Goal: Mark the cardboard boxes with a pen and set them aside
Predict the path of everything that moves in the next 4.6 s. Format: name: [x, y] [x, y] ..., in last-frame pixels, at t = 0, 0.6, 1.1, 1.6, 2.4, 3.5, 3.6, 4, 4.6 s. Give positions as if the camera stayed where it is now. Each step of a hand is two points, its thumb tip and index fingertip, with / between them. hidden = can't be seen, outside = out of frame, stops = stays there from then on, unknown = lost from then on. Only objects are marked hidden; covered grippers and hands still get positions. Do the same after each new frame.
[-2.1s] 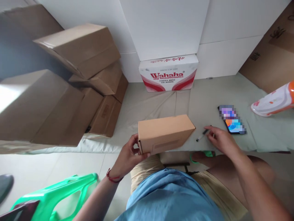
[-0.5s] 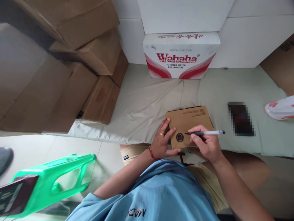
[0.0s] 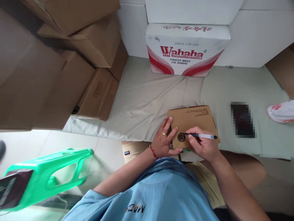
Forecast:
black and white pen: [201, 136] [196, 139] [193, 140] [195, 142] [225, 127] stops
black smartphone: [243, 120] [243, 120] [243, 120] [243, 120] [243, 120] [224, 146] [222, 149] [189, 152] [197, 151]
right hand: [189, 135]/[186, 136] [187, 136]/[183, 135] [185, 137]/[181, 137] [186, 140]/[183, 142] [222, 128]/[225, 135] unknown

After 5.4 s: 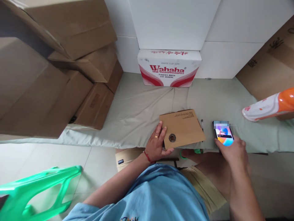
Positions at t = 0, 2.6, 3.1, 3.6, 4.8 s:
small flat brown cardboard box with printed text: [181, 128] [236, 86] stops
plain taped cardboard box: [71, 26] [71, 26] [107, 61] [146, 100] [190, 133]
right hand: [215, 138]/[230, 137] [204, 141]/[201, 138] [205, 149]/[203, 146] [205, 146]/[201, 145] [212, 148]/[208, 147]

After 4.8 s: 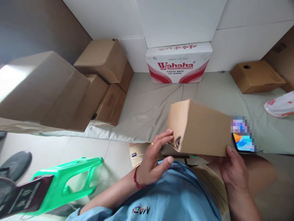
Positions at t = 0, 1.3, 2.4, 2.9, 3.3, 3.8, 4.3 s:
plain taped cardboard box: [200, 129] [191, 133] [193, 129] [190, 133] [182, 127] [165, 128] [153, 141]
left hand: [173, 159]/[175, 138] [152, 137]/[154, 134] [164, 143]/[159, 131] [150, 138]/[153, 131] unknown
right hand: [225, 146]/[220, 144] [217, 151]/[214, 140] [219, 155]/[221, 143] [212, 154]/[214, 142] [203, 153]/[203, 144] [193, 159]/[189, 146] [193, 168]/[183, 164]

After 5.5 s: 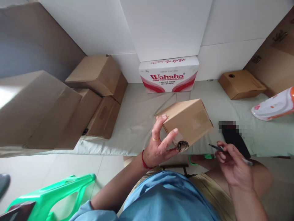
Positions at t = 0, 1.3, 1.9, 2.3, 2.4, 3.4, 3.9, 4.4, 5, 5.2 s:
plain taped cardboard box: [186, 124] [188, 123] [188, 122] [188, 122] [188, 122] [185, 122] [187, 122] [189, 122] [195, 114] [196, 113]
black and white pen: [230, 155] [200, 174] [204, 173] [204, 171] [204, 170] [217, 169] [211, 136] stops
black smartphone: [234, 138] [234, 138] [234, 138] [234, 138] [234, 138] [234, 138] [233, 136] [232, 139] [208, 154] [195, 154]
left hand: [180, 146]/[178, 133] [179, 144]/[181, 135] [178, 142]/[181, 134] [178, 142]/[180, 134] [178, 142]/[180, 134] [176, 141]/[174, 128] [181, 142]/[167, 120] [182, 140]/[171, 117] [187, 136]/[173, 103] [187, 134]/[174, 105]
right hand: [226, 146]/[224, 151] [182, 155]/[180, 151] [187, 154]/[185, 151] [187, 151]/[185, 148] [187, 151]/[186, 149] [202, 150]/[203, 144] [218, 136]/[227, 128] [223, 146]/[242, 147] [198, 169]/[219, 150] [185, 168]/[211, 150]

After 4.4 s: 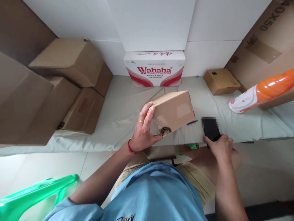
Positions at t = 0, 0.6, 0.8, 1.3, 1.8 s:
plain taped cardboard box: [172, 112] [178, 105] [178, 103] [178, 104] [153, 101]
black smartphone: [212, 130] [189, 142] [176, 142] [178, 142] [216, 132]
left hand: [166, 130]/[154, 106] [172, 126]/[157, 94] [170, 124]/[158, 95] [170, 123]/[158, 96] [148, 116]/[132, 94]
right hand: [205, 136]/[220, 136] [180, 155]/[199, 137] [168, 154]/[189, 136] [166, 154]/[191, 137] [205, 138]/[224, 132]

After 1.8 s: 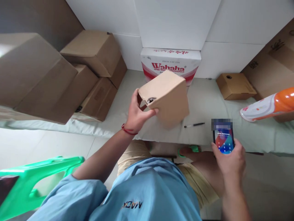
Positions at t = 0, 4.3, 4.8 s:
plain taped cardboard box: [165, 97] [217, 83] [217, 83]
wide cardboard box with clear tape: [31, 72] [31, 72] [127, 109]
black smartphone: [223, 138] [220, 130] [220, 130]
right hand: [212, 142]/[232, 139] [195, 138]/[193, 140] [195, 137]/[193, 138]

